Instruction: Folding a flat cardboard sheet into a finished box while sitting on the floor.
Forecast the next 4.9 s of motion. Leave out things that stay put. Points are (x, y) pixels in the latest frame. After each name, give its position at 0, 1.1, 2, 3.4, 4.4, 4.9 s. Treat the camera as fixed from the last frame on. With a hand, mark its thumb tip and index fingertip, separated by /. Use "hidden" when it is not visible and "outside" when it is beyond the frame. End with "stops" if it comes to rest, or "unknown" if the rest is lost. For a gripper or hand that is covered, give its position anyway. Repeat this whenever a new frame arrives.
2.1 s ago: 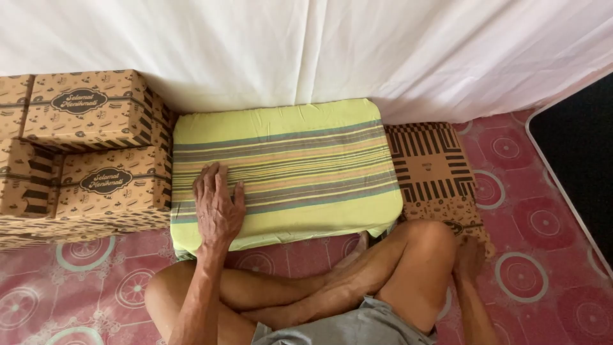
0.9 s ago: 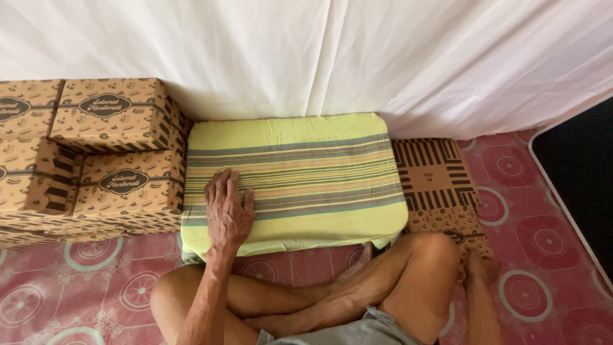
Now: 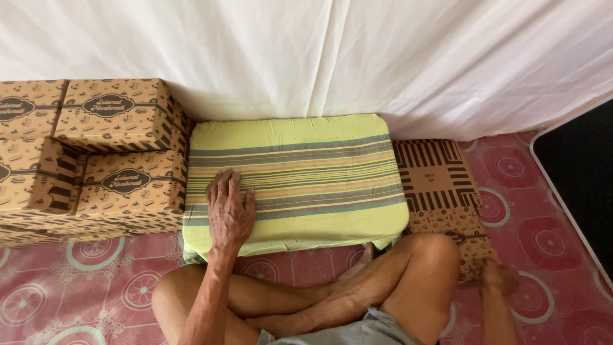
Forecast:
printed brown cardboard box blank: (440, 200) (440, 200) (440, 203) (441, 198) (513, 166) hidden
right hand: (486, 263)/(492, 268) (454, 239)/(458, 248) (430, 247)/(434, 234) (439, 298)/(443, 281) (575, 177)/(570, 174) unknown

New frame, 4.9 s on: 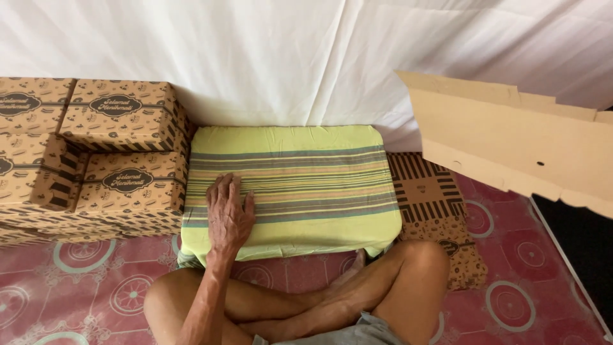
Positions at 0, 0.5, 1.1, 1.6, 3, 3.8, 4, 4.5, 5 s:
left hand: (252, 191)/(240, 178) (202, 195)/(236, 179) (209, 234)/(224, 224) (202, 247)/(215, 239) (240, 253)/(234, 230) (240, 258)/(245, 224) stops

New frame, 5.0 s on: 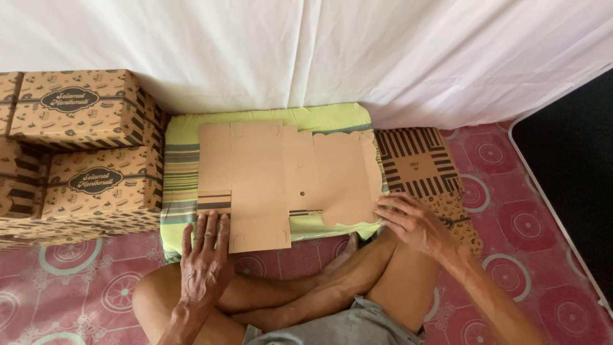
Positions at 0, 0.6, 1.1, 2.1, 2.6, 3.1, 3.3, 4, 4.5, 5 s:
left hand: (220, 251)/(223, 219) (219, 253)/(225, 220) (221, 250)/(223, 218) (209, 161)/(206, 137) (216, 142)/(218, 118) (237, 177)/(233, 164) (233, 174)/(229, 160) (235, 180)/(227, 160) stops
right hand: (386, 222)/(375, 211) (376, 208)/(391, 179) (325, 249)/(323, 232) (245, 234)/(234, 197) (225, 229)/(216, 201) (230, 228)/(228, 207) (233, 225)/(233, 207) (303, 150)/(298, 132) (305, 156)/(292, 145) (305, 178)/(285, 155)

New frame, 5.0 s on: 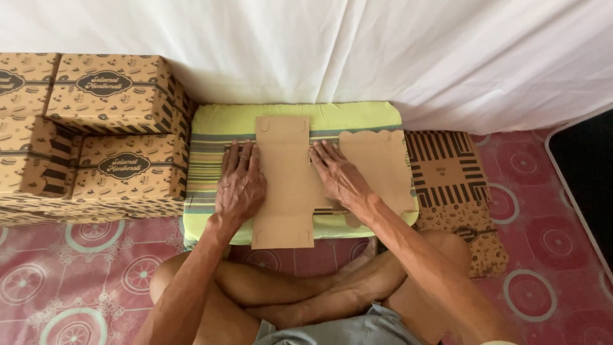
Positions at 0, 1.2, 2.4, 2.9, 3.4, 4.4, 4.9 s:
left hand: (259, 173)/(256, 147) (259, 172)/(253, 146) (260, 172)/(254, 145) (261, 172)/(253, 146) (260, 171)/(254, 145) (209, 164)/(198, 153) (215, 182)/(207, 180)
right hand: (329, 175)/(311, 151) (328, 178)/(313, 149) (393, 158)/(391, 148) (391, 158)/(390, 144) (414, 175)/(415, 149) (409, 219)/(407, 204) (411, 216)/(404, 209)

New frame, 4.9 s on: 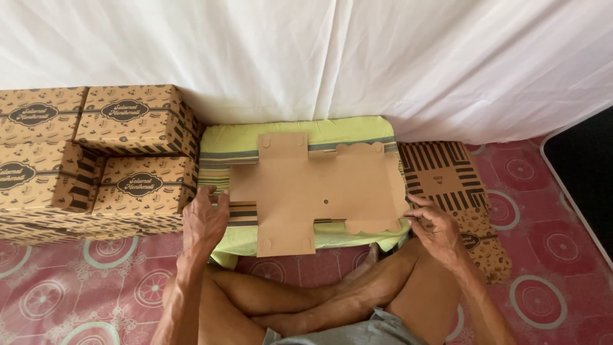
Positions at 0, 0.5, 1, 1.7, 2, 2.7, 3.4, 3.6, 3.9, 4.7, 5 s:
printed brown cardboard box blank: (315, 191) (318, 194) (317, 181) (321, 185) (322, 184) (326, 186) (337, 180) stops
left hand: (224, 192)/(217, 192) (233, 207)/(238, 217) (262, 233)/(267, 241) (277, 239)/(280, 247) (275, 241)/(275, 249) (263, 235)/(247, 224) (283, 214)/(284, 212) (286, 209)/(287, 209) (284, 211)/(287, 208) (306, 193)/(279, 198) (293, 195)/(282, 205)
right hand: (411, 220)/(404, 214) (416, 204)/(412, 200) (401, 153)/(406, 125) (347, 245)/(344, 250) (346, 245)/(342, 243) (355, 246)/(354, 252) (349, 253)/(376, 218) (333, 253)/(356, 218) (347, 241)/(355, 219) (360, 240)/(363, 238) (360, 237)/(371, 250)

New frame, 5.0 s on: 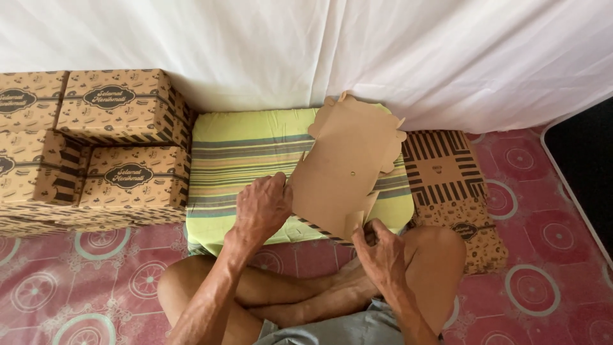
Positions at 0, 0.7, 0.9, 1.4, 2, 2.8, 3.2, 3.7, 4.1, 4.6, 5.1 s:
printed brown cardboard box blank: (337, 171) (328, 158) (300, 139) (298, 149) stops
left hand: (288, 188)/(276, 199) (252, 229)/(252, 229) (250, 199)/(249, 216) (264, 192)/(262, 207) (255, 188)/(257, 205) (254, 195)/(252, 197) (256, 204)/(248, 196) (259, 203)/(251, 194) stops
right hand: (357, 232)/(368, 245) (346, 246)/(349, 252) (341, 206)/(346, 219) (345, 182)/(355, 190) (271, 228)/(275, 205) (269, 200)/(276, 202) (273, 194)/(280, 203) (277, 193)/(280, 207) (274, 192)/(279, 206) (274, 191)/(277, 199) (274, 189)/(276, 195)

